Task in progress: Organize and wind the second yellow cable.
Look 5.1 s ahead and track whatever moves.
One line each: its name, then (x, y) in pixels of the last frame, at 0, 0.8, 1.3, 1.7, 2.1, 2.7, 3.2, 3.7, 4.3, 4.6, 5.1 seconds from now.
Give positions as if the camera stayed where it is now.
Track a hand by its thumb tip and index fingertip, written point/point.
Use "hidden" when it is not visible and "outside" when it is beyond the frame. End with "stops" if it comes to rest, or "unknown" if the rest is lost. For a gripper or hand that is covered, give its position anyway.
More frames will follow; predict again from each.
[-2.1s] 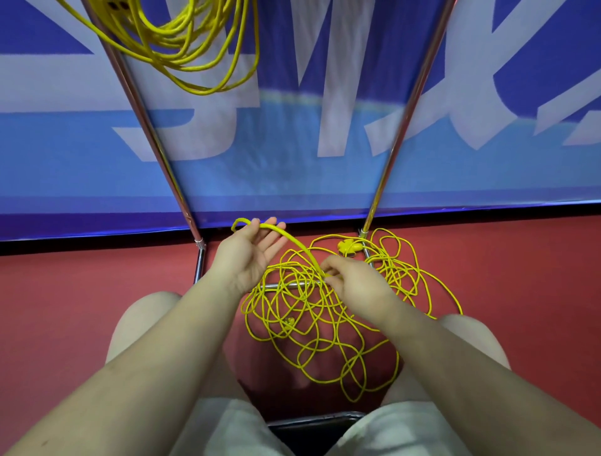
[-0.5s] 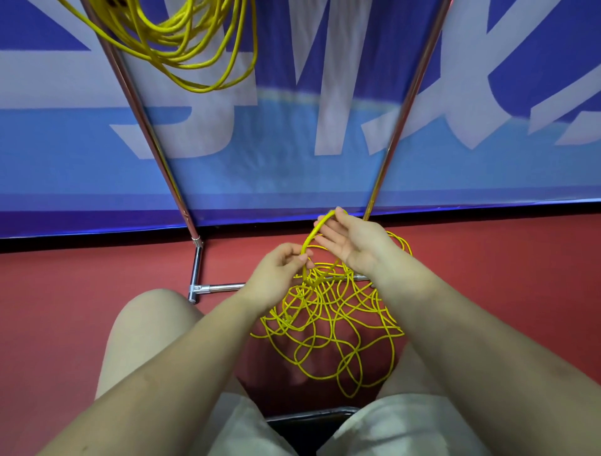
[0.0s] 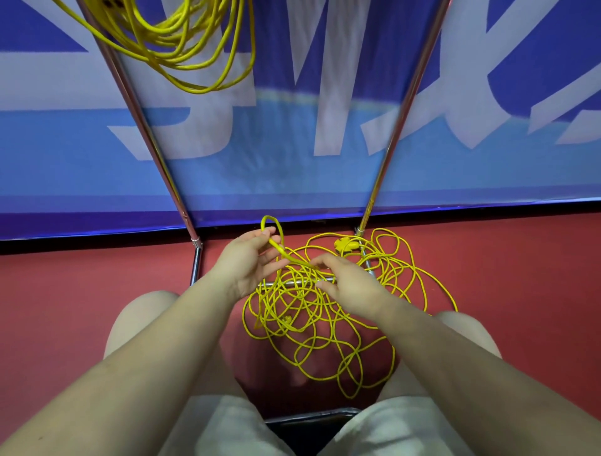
long yellow cable: (317, 297) (321, 299) (318, 301) (319, 300) (308, 299) (314, 290) (315, 257) (312, 244) (307, 274) (317, 266) (304, 264)
left hand: (270, 232)/(277, 229) (288, 251)/(301, 257) (258, 221)/(277, 221) (300, 258)/(310, 257) (269, 220)/(277, 217) (285, 216)/(295, 214) (280, 161)/(290, 159) (304, 184)/(309, 183) (274, 175)/(288, 176) (301, 216)/(310, 213) (266, 204)/(275, 199)
right hand: (316, 281)/(311, 262) (319, 222)/(316, 219) (308, 261)/(303, 258) (322, 213)/(321, 207) (303, 279)/(303, 280) (304, 232)/(303, 224) (311, 202)/(310, 199) (311, 149)/(309, 150) (301, 192)/(297, 190) (325, 157)/(321, 160) (298, 247)/(298, 240)

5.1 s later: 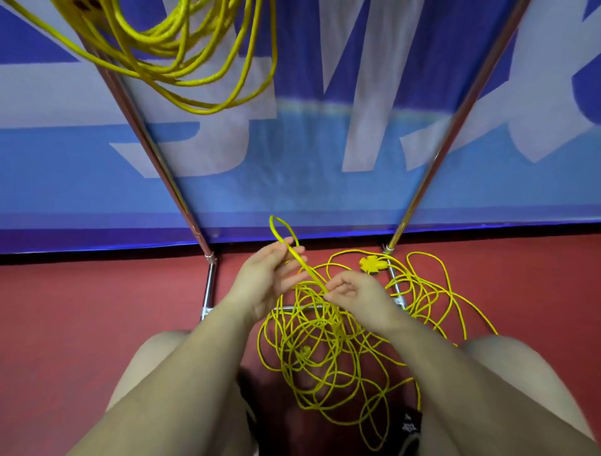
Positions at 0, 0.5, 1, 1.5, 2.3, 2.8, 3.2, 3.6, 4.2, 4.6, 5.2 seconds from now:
left hand: (287, 245)/(298, 240) (321, 281)/(330, 280) (295, 239)/(305, 234) (327, 277)/(336, 272) (302, 235)/(311, 232) (319, 255)/(320, 258) (285, 225)/(294, 225) (323, 262)/(331, 265) (275, 224)/(283, 222) (337, 285)/(342, 287) (292, 238)/(301, 232)
right hand: (324, 297)/(325, 290) (344, 255)/(342, 248) (325, 291)/(324, 281) (349, 246)/(345, 241) (322, 282)/(331, 288) (337, 265)/(333, 258) (325, 280)/(324, 279) (347, 242)/(343, 239) (330, 282)/(326, 271) (359, 244)/(360, 241) (328, 290)/(327, 284)

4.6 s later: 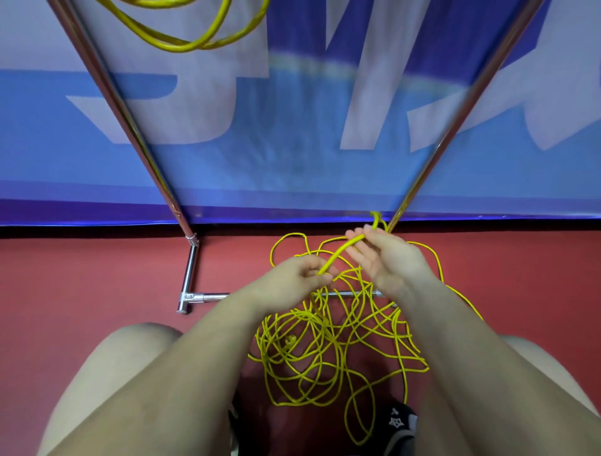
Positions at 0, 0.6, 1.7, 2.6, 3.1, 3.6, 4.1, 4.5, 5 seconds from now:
left hand: (331, 273)/(337, 275) (282, 217)/(292, 210) (263, 207)/(270, 205) (272, 211)/(282, 211) (327, 259)/(334, 264) (282, 219)/(290, 215) (329, 257)/(336, 253) (298, 226)/(303, 228) (277, 208)/(281, 213)
right hand: (359, 228)/(360, 224) (320, 278)/(320, 272) (308, 290)/(312, 286) (317, 284)/(315, 274) (356, 224)/(352, 228) (320, 291)/(321, 282) (366, 220)/(362, 223) (321, 287)/(319, 276) (313, 276)/(314, 264)

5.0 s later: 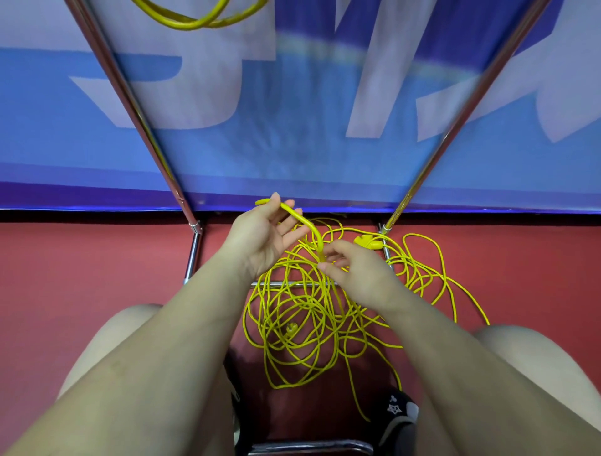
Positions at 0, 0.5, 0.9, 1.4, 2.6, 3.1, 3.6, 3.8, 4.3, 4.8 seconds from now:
left hand: (282, 194)/(286, 199) (341, 264)/(336, 255) (300, 216)/(301, 219) (289, 204)/(292, 204) (272, 192)/(283, 192) (326, 235)/(336, 241) (314, 219)/(329, 227) (337, 253)/(341, 260) (306, 222)/(316, 221) (303, 213)/(313, 210)
right hand: (317, 263)/(318, 251) (365, 214)/(356, 216) (319, 284)/(320, 270) (328, 257)/(325, 255) (333, 264)/(345, 269) (343, 235)/(340, 229) (331, 237)/(329, 231) (359, 219)/(359, 219) (327, 267)/(326, 250) (331, 238)/(334, 234)

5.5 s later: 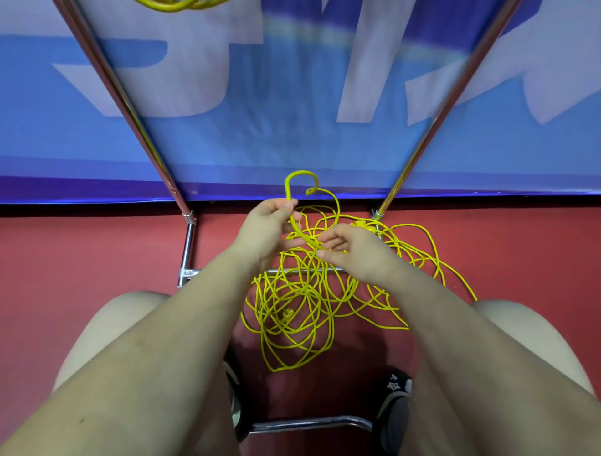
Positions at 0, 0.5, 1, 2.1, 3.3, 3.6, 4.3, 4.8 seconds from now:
left hand: (292, 202)/(300, 202) (298, 200)/(310, 199) (312, 221)/(321, 229) (322, 241)/(332, 242) (308, 222)/(315, 220) (283, 201)/(286, 199) (314, 223)/(322, 224) (282, 196)/(291, 193)
right hand: (315, 251)/(316, 240) (328, 211)/(325, 209) (345, 203)/(341, 200) (356, 200)/(352, 202) (333, 219)/(333, 217) (323, 253)/(322, 244) (341, 202)/(338, 205) (314, 254)/(320, 247)

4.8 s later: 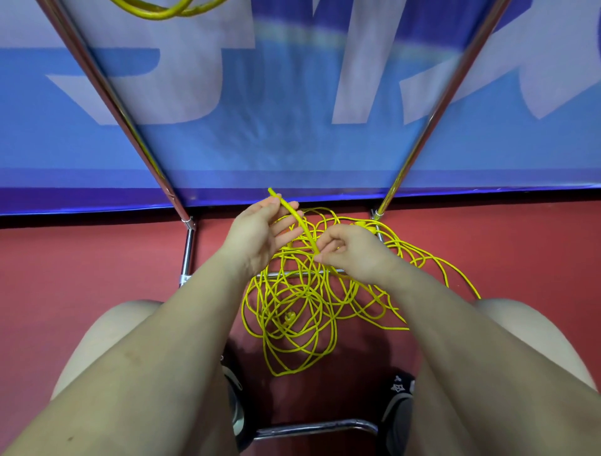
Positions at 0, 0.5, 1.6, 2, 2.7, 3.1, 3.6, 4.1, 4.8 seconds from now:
left hand: (279, 199)/(287, 197) (328, 247)/(329, 245) (329, 241)/(338, 250) (298, 218)/(309, 224) (284, 210)/(292, 204) (315, 226)/(329, 240) (282, 205)/(289, 206) (329, 241)/(338, 245) (294, 202)/(304, 204)
right hand: (313, 257)/(318, 250) (339, 207)/(345, 213) (342, 206)/(344, 210) (317, 258)/(319, 247) (306, 266)/(310, 252) (332, 210)/(331, 213) (315, 261)/(314, 251) (356, 195)/(350, 197) (316, 231)/(319, 233)

